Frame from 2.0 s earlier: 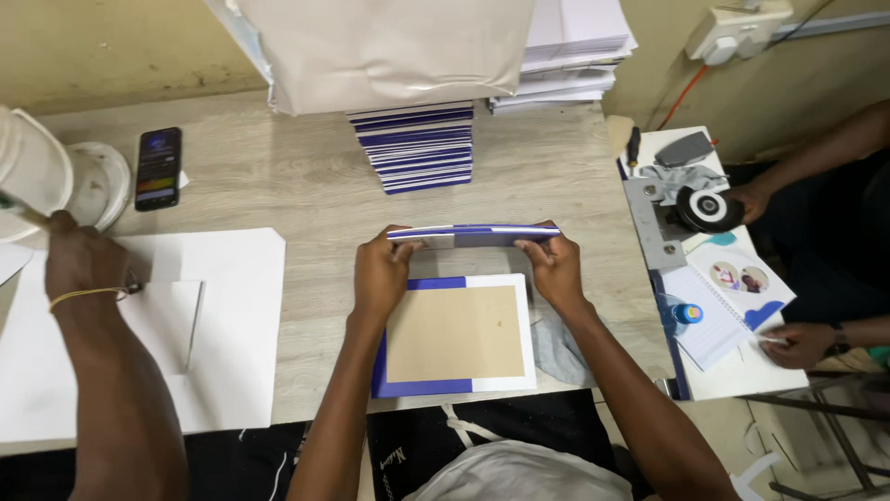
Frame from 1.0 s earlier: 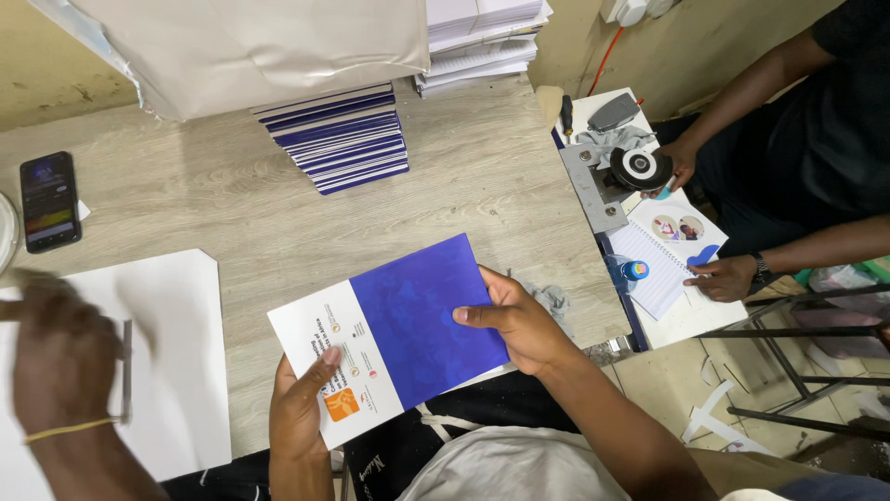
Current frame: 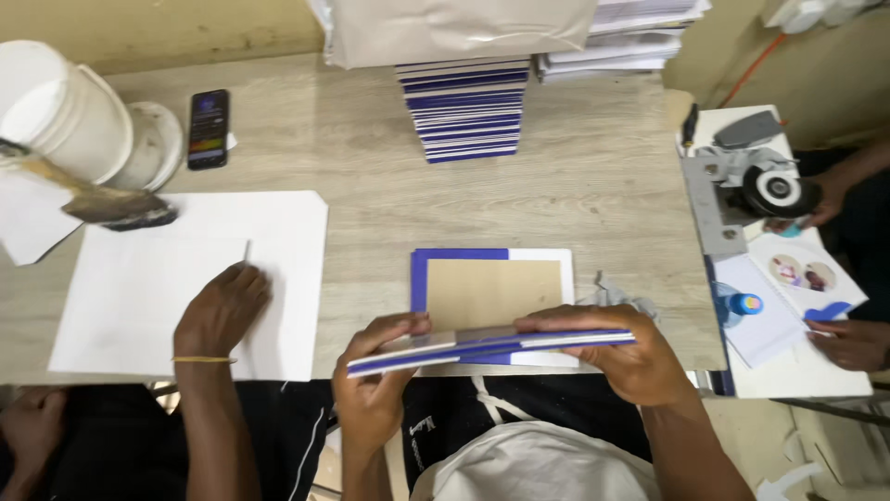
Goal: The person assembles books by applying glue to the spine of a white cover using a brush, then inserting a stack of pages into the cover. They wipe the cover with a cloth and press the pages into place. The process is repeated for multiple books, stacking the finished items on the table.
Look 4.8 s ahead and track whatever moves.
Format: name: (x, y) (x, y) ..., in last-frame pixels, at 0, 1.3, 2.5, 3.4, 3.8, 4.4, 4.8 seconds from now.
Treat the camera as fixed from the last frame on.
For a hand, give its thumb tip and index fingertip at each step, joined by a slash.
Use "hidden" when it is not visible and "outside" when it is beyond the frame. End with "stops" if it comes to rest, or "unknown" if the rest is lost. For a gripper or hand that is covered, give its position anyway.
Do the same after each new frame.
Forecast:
blue and white printed book covers: (489, 349) (506, 305) (491, 322) (543, 387) (544, 387) (568, 257) (591, 191)
left hand: (418, 352)/(407, 326) (517, 312)/(476, 312) (424, 331)/(437, 319) (460, 318)/(460, 349) (464, 320)/(471, 339) (460, 259)/(462, 227) (427, 272)/(431, 260)
right hand: (564, 347)/(534, 323) (551, 307)/(552, 293) (523, 319)/(547, 322) (615, 333)/(611, 334) (608, 317)/(602, 319) (643, 215)/(631, 212) (642, 162)/(634, 168)

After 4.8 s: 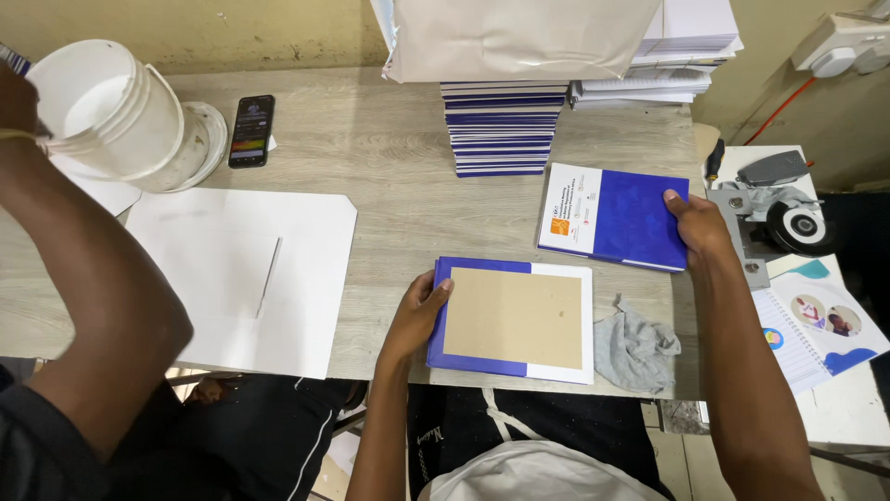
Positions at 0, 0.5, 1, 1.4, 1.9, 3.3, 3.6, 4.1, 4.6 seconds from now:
stack of blue and white cover boards: (512, 319) (514, 325) (515, 389) (511, 408) (638, 213) (487, 319) (482, 322) (484, 334) (490, 334)
left hand: (450, 280)/(453, 269) (460, 282)/(470, 278) (441, 375)/(436, 371) (449, 403)/(439, 384) (606, 153)/(584, 176) (449, 354)/(415, 271) (437, 380)/(388, 269) (387, 292)/(400, 285) (413, 288)/(416, 281)
right hand: (666, 190)/(657, 197) (575, 305)/(573, 297) (562, 335)/(555, 321) (563, 354)/(559, 329) (727, 190)/(713, 185) (525, 356)/(568, 263) (515, 361)/(561, 257) (523, 372)/(556, 282) (521, 370)/(556, 282)

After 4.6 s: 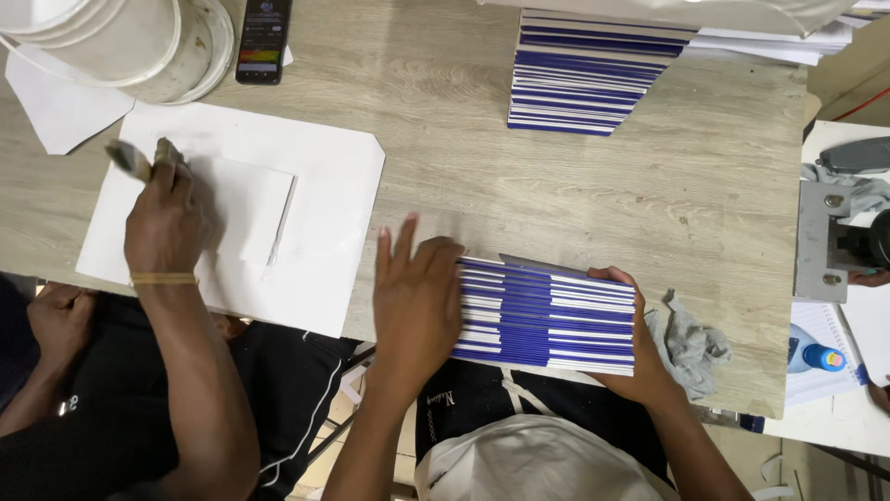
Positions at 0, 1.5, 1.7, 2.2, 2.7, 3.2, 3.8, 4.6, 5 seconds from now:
stack of blue and white cover boards: (531, 317) (548, 313) (540, 312) (556, 312) (552, 308) (557, 310) (574, 313) stops
left hand: (461, 268)/(463, 257) (541, 362)/(551, 250) (520, 354)/(527, 265) (541, 357)/(543, 254) (534, 347)/(538, 272) (539, 347)/(544, 266) (567, 318)/(552, 260) (568, 306)/(554, 261) (568, 306)/(554, 262)
right hand: (560, 360)/(617, 271) (523, 359)/(560, 263) (541, 357)/(547, 269) (556, 359)/(570, 255) (552, 351)/(560, 267) (549, 352)/(557, 260) (576, 373)/(604, 275) stops

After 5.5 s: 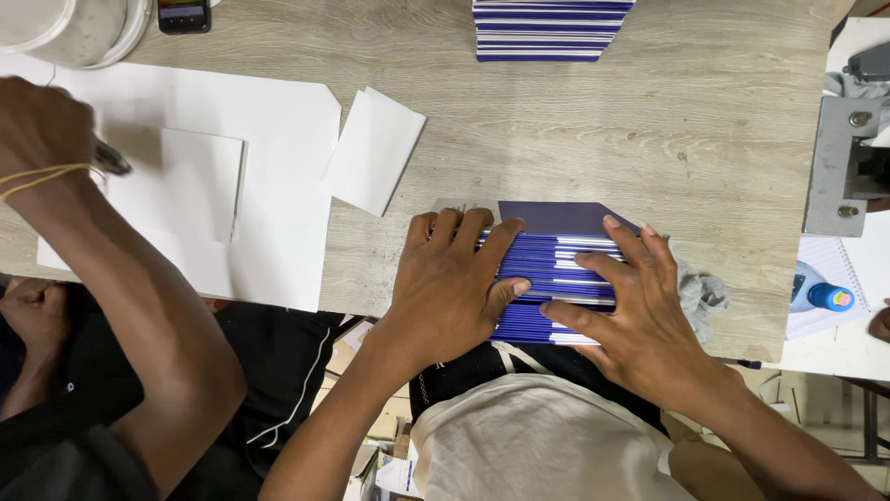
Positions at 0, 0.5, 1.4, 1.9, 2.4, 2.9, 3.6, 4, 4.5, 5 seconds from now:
stack of blue and white cover boards: (542, 276) (542, 278) (540, 257) (532, 242) stops
white endpaper sheet: (375, 150) (375, 150) (375, 150) (375, 150) (375, 150) (375, 150) (384, 154) (448, 319) (595, 470) (562, 478)
left hand: (529, 278)/(517, 225) (530, 277)/(517, 225) (503, 296)/(525, 208) (515, 211)/(514, 185) (513, 198)/(492, 146) (473, 141)/(460, 108) (351, 105)/(355, 104) (418, 263)/(424, 258) (561, 381)/(563, 373) (551, 368)/(545, 362)
right hand: (560, 336)/(547, 311) (558, 335)/(548, 310) (562, 308)/(581, 208) (559, 225)/(559, 211) (625, 123)/(639, 146) (543, 220)/(584, 257) (662, 305)/(669, 354) (592, 262)/(601, 246) (574, 380)/(568, 368) (605, 391)/(607, 384)

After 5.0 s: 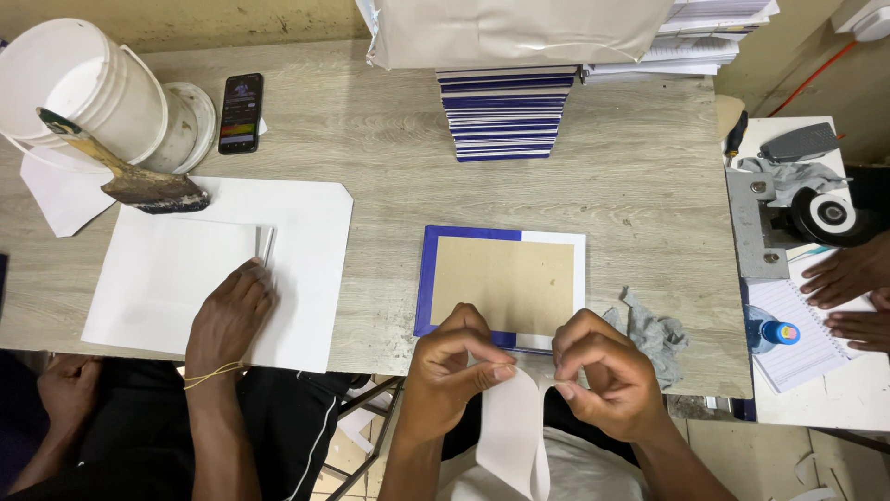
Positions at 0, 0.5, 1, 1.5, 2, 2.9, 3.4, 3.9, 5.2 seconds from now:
single blue and white cover board: (501, 287) (501, 287) (501, 287) (503, 288) (514, 300) (535, 350) (531, 361) (528, 356) (506, 293)
white endpaper sheet: (515, 429) (510, 386) (500, 287) (503, 290) (514, 309) (532, 353) (530, 364) (528, 359) (507, 295)
left hand: (513, 368)/(508, 363) (492, 342)/(485, 346) (428, 242)/(430, 241) (436, 252)/(422, 234) (426, 271)/(416, 243) (420, 315)/(428, 310) (413, 322)/(426, 310) (414, 312)/(418, 341) (526, 319)/(484, 269)
right hand: (557, 383)/(559, 379) (554, 365)/(561, 364) (585, 256)/(581, 257) (571, 270)/(586, 247) (615, 264)/(612, 252) (662, 283)/(659, 295) (665, 299)/(665, 314) (656, 282)/(650, 329) (675, 343)/(673, 324)

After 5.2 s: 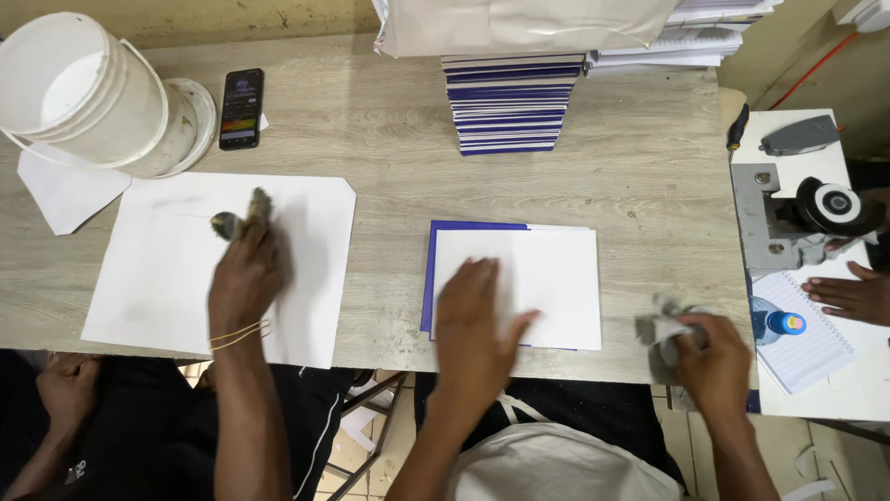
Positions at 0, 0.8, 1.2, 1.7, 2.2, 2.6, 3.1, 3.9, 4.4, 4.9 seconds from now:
grey wiping cloth: (670, 338) (443, 250) (431, 250) (546, 238) (681, 363) (508, 302) (488, 272) (577, 285) (602, 278) (621, 317)
left hand: (535, 312)/(494, 262) (574, 338)/(573, 331) (574, 339)/(575, 335) (582, 340)/(586, 309) (541, 331)/(548, 271) (413, 243)/(471, 230) (419, 252)/(435, 223) (553, 301)/(524, 232) (506, 245)/(457, 206) (512, 249)/(465, 214)
right hand: (680, 339)/(678, 321) (466, 251)/(454, 251) (454, 258)/(445, 254) (554, 243)/(549, 234) (699, 369)/(692, 347) (497, 353)/(494, 346) (489, 315)/(472, 289) (578, 316)/(574, 315) (607, 305)/(609, 285) (608, 264)/(627, 243)

